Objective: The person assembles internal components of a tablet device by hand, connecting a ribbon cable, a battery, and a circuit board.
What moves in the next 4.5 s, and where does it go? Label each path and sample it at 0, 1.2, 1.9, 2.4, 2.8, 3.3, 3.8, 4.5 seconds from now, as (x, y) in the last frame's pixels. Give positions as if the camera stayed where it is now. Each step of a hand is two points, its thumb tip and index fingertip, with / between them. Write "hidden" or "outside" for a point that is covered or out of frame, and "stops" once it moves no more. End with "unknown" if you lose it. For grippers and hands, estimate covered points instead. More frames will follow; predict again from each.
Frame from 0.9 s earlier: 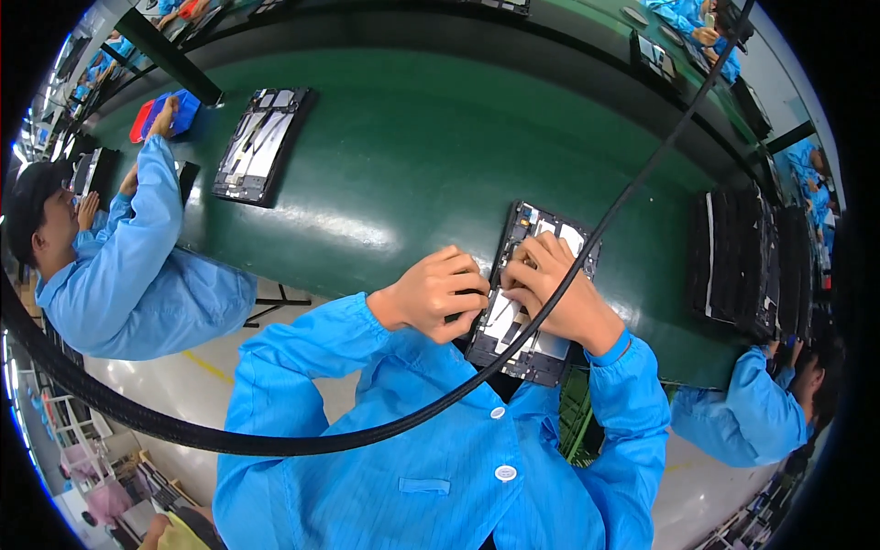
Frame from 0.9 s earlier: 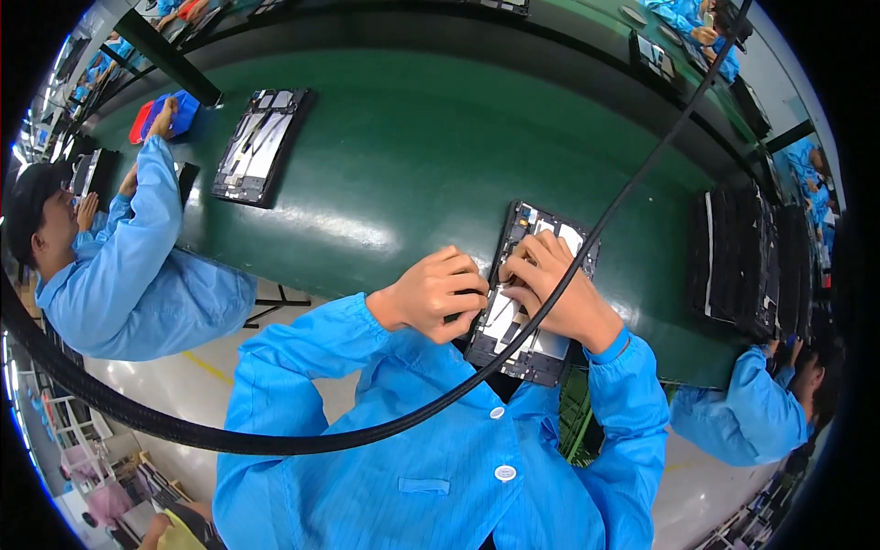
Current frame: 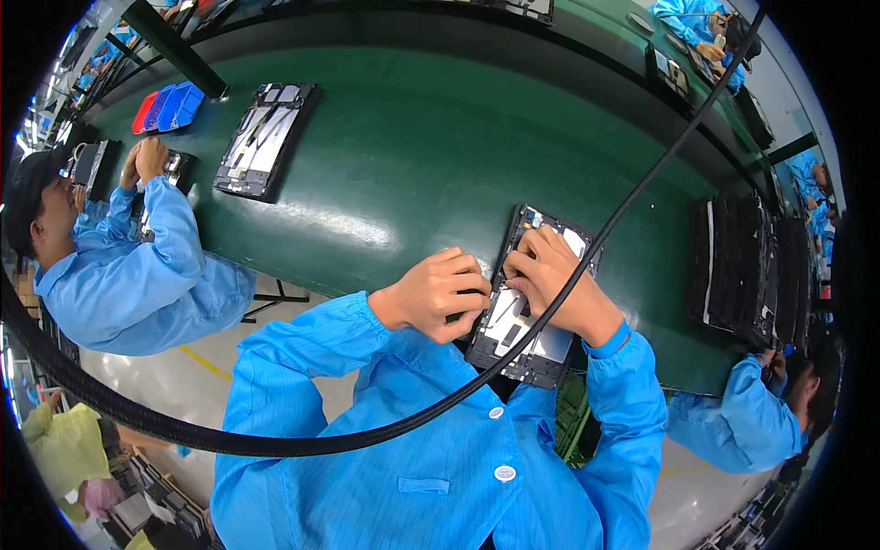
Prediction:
thin black wire: hidden (505, 300) (507, 282) (511, 274) (510, 270) (511, 264) (511, 266) (515, 270)
left hand: (471, 310)/(483, 304) (467, 321)/(486, 310) (470, 295)/(492, 284) (472, 291)/(493, 284) (473, 278)/(497, 270) (483, 267)/(502, 259) (481, 257)/(506, 247) (495, 256)/(511, 246)
right hand: (515, 284)/(516, 273) (513, 282)/(517, 274) (521, 274)/(518, 269) (515, 254)/(519, 247) (513, 254)/(516, 248) (516, 246)/(516, 233) (520, 243)/(520, 219) (525, 242)/(526, 213)

